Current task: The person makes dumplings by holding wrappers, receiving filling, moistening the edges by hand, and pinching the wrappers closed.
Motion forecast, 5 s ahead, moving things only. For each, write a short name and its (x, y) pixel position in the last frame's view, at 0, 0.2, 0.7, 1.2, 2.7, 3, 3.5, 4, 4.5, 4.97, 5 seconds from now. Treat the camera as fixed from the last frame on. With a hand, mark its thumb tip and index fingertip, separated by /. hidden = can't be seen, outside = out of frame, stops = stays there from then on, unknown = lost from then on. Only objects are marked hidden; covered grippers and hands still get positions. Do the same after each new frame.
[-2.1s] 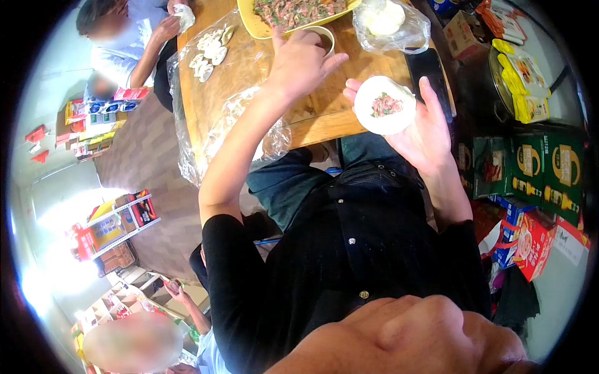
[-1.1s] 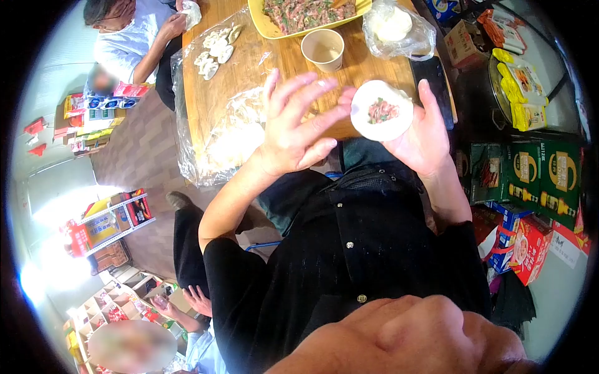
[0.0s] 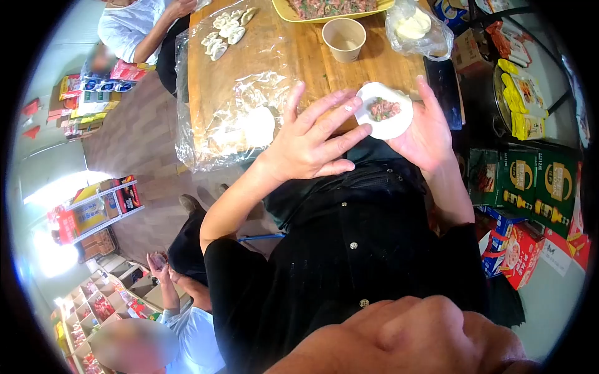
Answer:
white dumpling wrapper with meat filling: (384, 110) (378, 117) (369, 119) (368, 132) (358, 136) (362, 146) (349, 131) (350, 137) (342, 140) (339, 156) (340, 156)
left hand: (356, 168)/(365, 129) (353, 164)/(361, 133) (345, 146)/(365, 138) (351, 156)/(346, 157) (351, 144)/(353, 128) (351, 148)/(356, 134) (335, 143)/(322, 127) (343, 149)/(338, 137) (336, 159)/(329, 151) (332, 167)/(326, 161) (333, 167)/(326, 161)
right hand: (422, 78)/(368, 83) (416, 82)/(362, 90) (392, 88)/(351, 92) (393, 104)/(350, 106) (357, 145)/(352, 101) (351, 156)/(347, 107) (353, 150)/(357, 88) (355, 150)/(349, 97) (343, 157)/(333, 102) (350, 173)/(335, 108) (350, 173)/(336, 109)

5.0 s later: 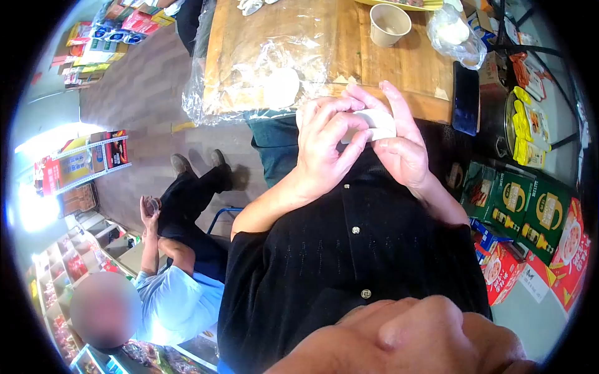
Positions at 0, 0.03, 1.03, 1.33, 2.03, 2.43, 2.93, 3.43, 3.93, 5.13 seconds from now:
white dumpling wrapper with meat filling: (376, 124) (377, 124) (389, 124) (390, 117) (381, 92) (346, 89) (330, 95) (328, 82) (323, 87) (326, 97)
left hand: (365, 135)/(362, 127) (366, 135)/(363, 127) (378, 123)/(377, 117) (380, 121)/(380, 111) (376, 121)/(342, 49) (332, 94)/(311, 50) (324, 105)/(314, 59) (310, 83)/(322, 75) (319, 92)/(328, 80) (339, 104)/(339, 96)
right hand: (384, 143)/(381, 78) (384, 144)/(383, 79) (387, 138)/(394, 79) (386, 128)/(391, 76) (396, 95)/(385, 83) (362, 94)/(356, 85) (343, 95)/(338, 84) (347, 91)/(344, 74) (353, 87)/(360, 51) (349, 93)/(357, 58)

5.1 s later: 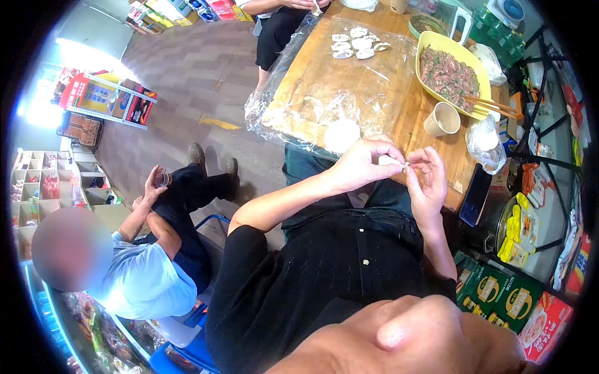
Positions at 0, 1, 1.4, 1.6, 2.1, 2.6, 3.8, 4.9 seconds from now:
white dumpling wrapper with meat filling: (390, 163) (387, 157) (391, 158) (387, 158) (390, 161) (389, 165) (384, 172) (355, 127)
left hand: (399, 172)/(400, 166) (395, 157)/(395, 150) (397, 162)/(396, 157) (395, 163)/(395, 156) (393, 165)/(394, 159) (391, 164)/(390, 157) (384, 171)/(384, 164) (341, 127)/(341, 120)
right hand: (406, 166)/(424, 145) (404, 164)/(429, 140) (400, 164)/(423, 140) (401, 163)/(426, 140) (397, 167)/(423, 140) (394, 174)/(412, 149) (388, 174)/(408, 146) (359, 129)/(359, 102)

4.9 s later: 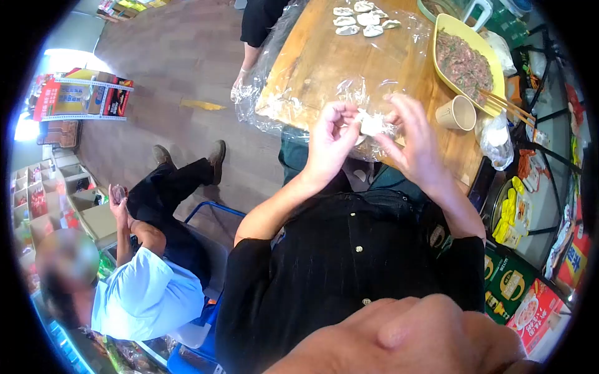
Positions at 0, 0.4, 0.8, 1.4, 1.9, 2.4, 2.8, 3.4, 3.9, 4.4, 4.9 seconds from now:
white dumpling wrapper with meat filling: (373, 124) (364, 114) (371, 118) (366, 55) (360, 42) (360, 39) (354, 41) stops
plain round white dumpling wrapper: (357, 137) (357, 137) (357, 137) (357, 137) (357, 137) (357, 137) (357, 137) (358, 131) (356, 129) (347, 141) (374, 191)
left hand: (359, 125)/(358, 117) (357, 117)/(361, 102) (358, 118)/(366, 105) (372, 60)/(373, 53) (361, 44)/(365, 39) (367, 42)/(367, 38) (369, 48)/(374, 35) (356, 150)/(359, 134) (363, 148)/(358, 137) (347, 135)/(348, 137) (369, 192)/(367, 192)
right hand: (383, 131)/(386, 101) (367, 123)/(360, 108) (369, 124)/(369, 109) (423, 124)/(425, 111) (417, 139)/(416, 129) (421, 149)/(420, 139) (435, 177)/(437, 170) (405, 197)/(403, 193) (401, 196)/(396, 193) (395, 182)/(389, 177) (386, 184)/(375, 167)

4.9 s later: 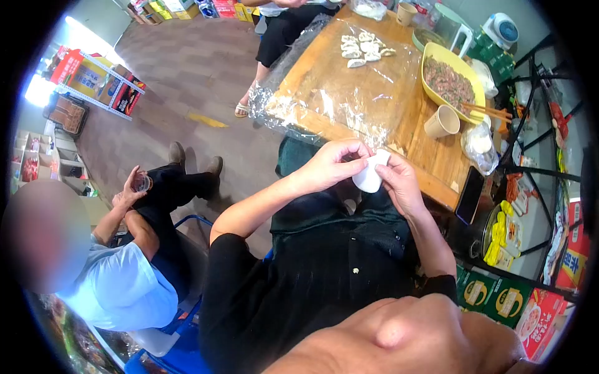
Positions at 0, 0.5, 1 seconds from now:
plain round white dumpling wrapper: (371, 172) (362, 190) (389, 195)
left hand: (366, 166)/(365, 169) (349, 155)/(380, 168) (382, 178)/(403, 180)
right hand: (381, 165)/(371, 154) (365, 184)/(366, 175) (436, 166)/(435, 163)

